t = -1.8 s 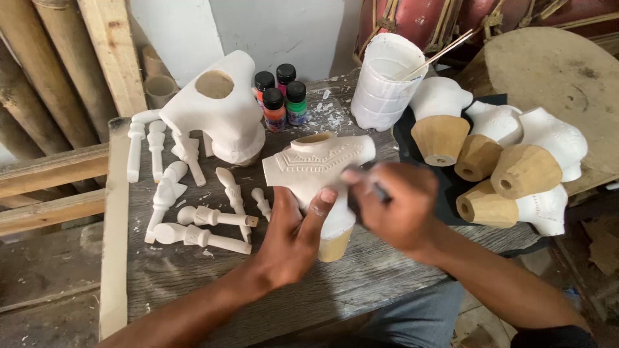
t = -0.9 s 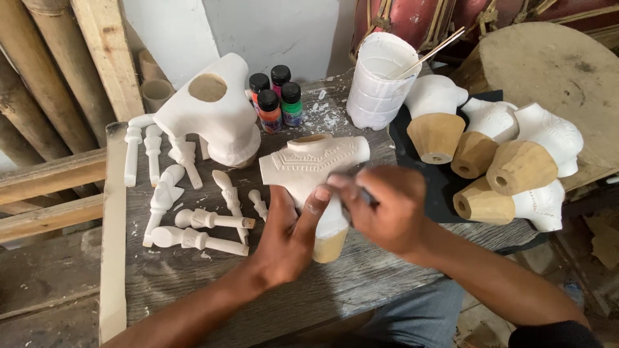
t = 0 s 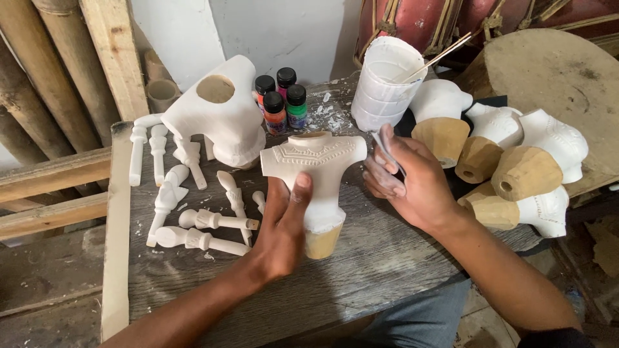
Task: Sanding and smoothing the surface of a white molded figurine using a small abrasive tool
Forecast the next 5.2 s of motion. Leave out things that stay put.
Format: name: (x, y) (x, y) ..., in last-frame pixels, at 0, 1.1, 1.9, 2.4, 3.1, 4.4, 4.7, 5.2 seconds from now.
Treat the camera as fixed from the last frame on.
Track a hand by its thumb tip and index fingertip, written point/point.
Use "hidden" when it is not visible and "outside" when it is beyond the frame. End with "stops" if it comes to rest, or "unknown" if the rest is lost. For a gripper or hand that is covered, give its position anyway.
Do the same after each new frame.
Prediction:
white torso figurine with wooden base: (317, 189) (317, 194) (321, 199) (336, 216) (336, 219) (333, 217) (331, 218) (331, 211)
small gray sandpaper piece: (384, 153) (366, 157) (382, 131) (364, 161) (377, 167) (376, 171) (369, 175) (367, 165)
left hand: (297, 163)/(311, 169) (287, 159)/(314, 145) (308, 160)/(318, 123) (341, 173)/(355, 158) (326, 202)/(343, 183) (332, 179)/(343, 164) (334, 173)/(342, 159) (330, 174)/(331, 163)
right hand: (389, 125)/(392, 172) (373, 143)/(385, 184) (382, 137)/(370, 147) (376, 160)/(358, 150) (352, 172)/(357, 162) (353, 163)/(359, 159) (343, 169)/(349, 169) (346, 159)/(351, 156)

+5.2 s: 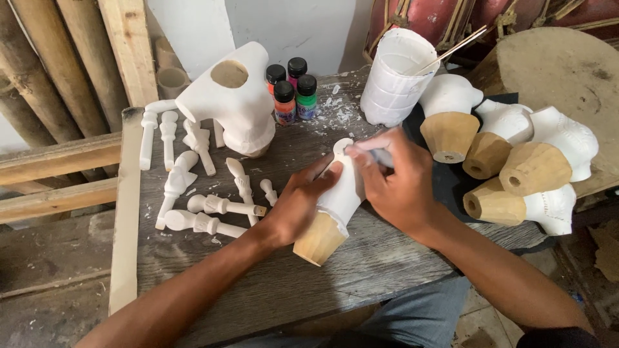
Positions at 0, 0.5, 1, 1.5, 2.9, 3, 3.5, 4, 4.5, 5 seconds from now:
small gray sandpaper piece: (377, 156) (375, 155) (377, 156) (377, 152) (381, 150) (367, 161) (365, 164) (368, 168) stops
left hand: (340, 163)/(339, 155) (340, 163)/(340, 152) (345, 162)/(348, 151) (336, 164)/(342, 148) (342, 160)/(341, 152) (344, 155)/(349, 144) (332, 166)/(338, 157) (332, 156)/(351, 148) (322, 161)/(337, 152) (328, 158)/(346, 145)
right hand: (356, 149)/(361, 146) (355, 146)/(361, 146) (354, 147)/(364, 149) (353, 146)/(361, 146) (360, 141)/(363, 140) (342, 154)/(349, 156) (340, 159)/(345, 157) (340, 167)/(347, 165) (346, 167)/(353, 169) (345, 165)/(351, 166)

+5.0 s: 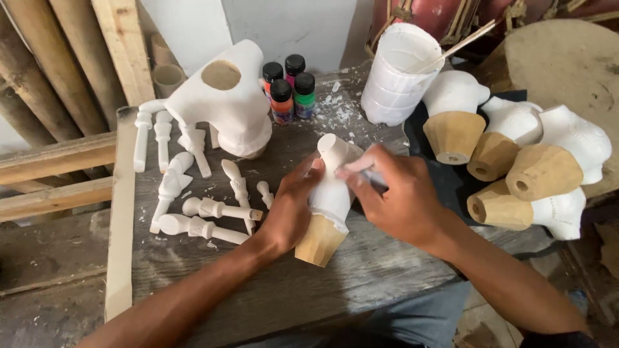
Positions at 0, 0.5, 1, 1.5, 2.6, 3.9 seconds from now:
white torso figurine with wooden base: (330, 200) (340, 207) (346, 194) (344, 189) (352, 197) (341, 187)
small gray sandpaper piece: (368, 175) (388, 134) (389, 140) (380, 153) (399, 159) (399, 150)
left hand: (325, 163)/(345, 148) (363, 212)/(339, 161) (360, 196)/(352, 167) (369, 212)/(334, 176) (357, 230)/(344, 158) (333, 203)/(348, 149)
right hand: (343, 171)/(349, 173) (394, 138)/(394, 119) (395, 136)/(389, 133) (384, 150)/(382, 147) (408, 160)/(410, 153) (399, 148)/(399, 148)

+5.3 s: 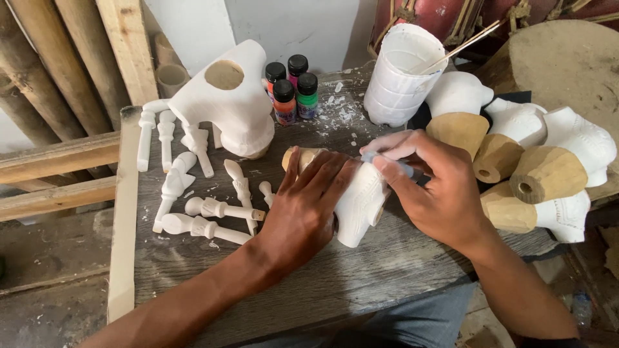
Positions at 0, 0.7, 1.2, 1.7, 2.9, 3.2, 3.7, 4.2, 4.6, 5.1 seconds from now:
left hand: (321, 198)/(352, 163) (324, 196)/(353, 165) (318, 198)/(352, 160) (330, 199)/(354, 165) (325, 199)/(354, 168) (328, 196)/(355, 166) (325, 199)/(356, 166) (326, 196)/(355, 165) (327, 190)/(357, 166) (335, 186)/(359, 163)

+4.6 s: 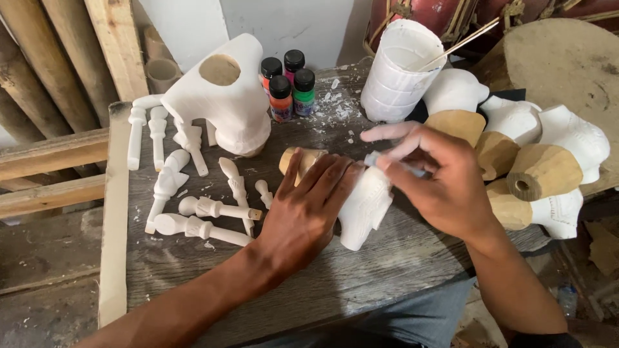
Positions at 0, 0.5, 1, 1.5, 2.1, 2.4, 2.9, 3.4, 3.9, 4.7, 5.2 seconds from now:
white torso figurine with wooden base: (350, 196) (347, 190) (350, 190) (350, 190) (349, 189) (348, 188) (351, 189) (351, 190) (349, 186) (354, 178) (347, 194)
small gray sandpaper piece: (389, 163) (398, 165) (396, 163) (396, 158) (395, 171) (390, 171) (399, 166) (396, 163) (399, 151) (429, 145) (436, 166)
left hand: (325, 189)/(357, 164) (335, 185)/(359, 161) (329, 184)/(347, 160) (330, 185)/(347, 159) (327, 187)/(346, 157) (325, 181)/(344, 156) (335, 190)/(349, 160) (333, 190)/(347, 162) (347, 198)/(365, 164) (356, 203)/(327, 124) (378, 256)/(359, 192)
right hand: (379, 162)/(389, 170) (380, 158)/(389, 165) (380, 156)/(385, 161) (380, 156)/(391, 155) (371, 177)/(371, 168) (370, 176)/(373, 168) (377, 171)/(379, 161) (377, 162)/(384, 160) (390, 149)/(396, 154) (432, 145)/(445, 145) (439, 161)/(458, 161)

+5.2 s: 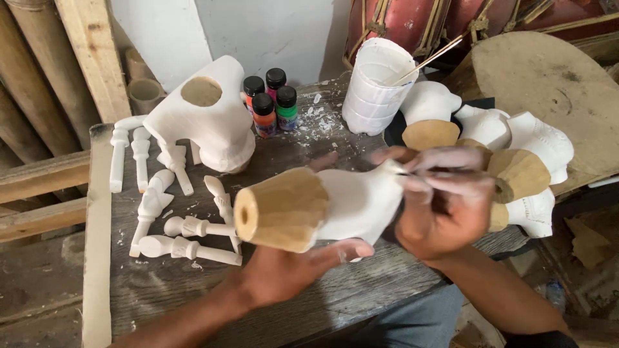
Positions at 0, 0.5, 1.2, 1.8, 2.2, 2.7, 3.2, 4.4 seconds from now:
white torso figurine with wooden base: (329, 206) (330, 237) (322, 227) (319, 223) (320, 220) (327, 226) (326, 231) (328, 235)
small gray sandpaper piece: (410, 175) (403, 181) (362, 171) (370, 182) (349, 178) (365, 170) (351, 183) (372, 186)
left hand: (361, 265)/(342, 203) (348, 242)/(324, 182) (335, 228)/(311, 174) (337, 230)/(307, 170) (338, 230)/(310, 173) (342, 234)/(315, 174) (299, 204)/(317, 179) (308, 217)/(322, 183)
right hand: (412, 171)/(430, 170) (383, 174)/(397, 178) (367, 178)/(379, 176) (357, 187)/(368, 181) (350, 184)/(365, 192) (366, 176)/(384, 178) (356, 191)/(366, 198) (372, 183)/(380, 180)

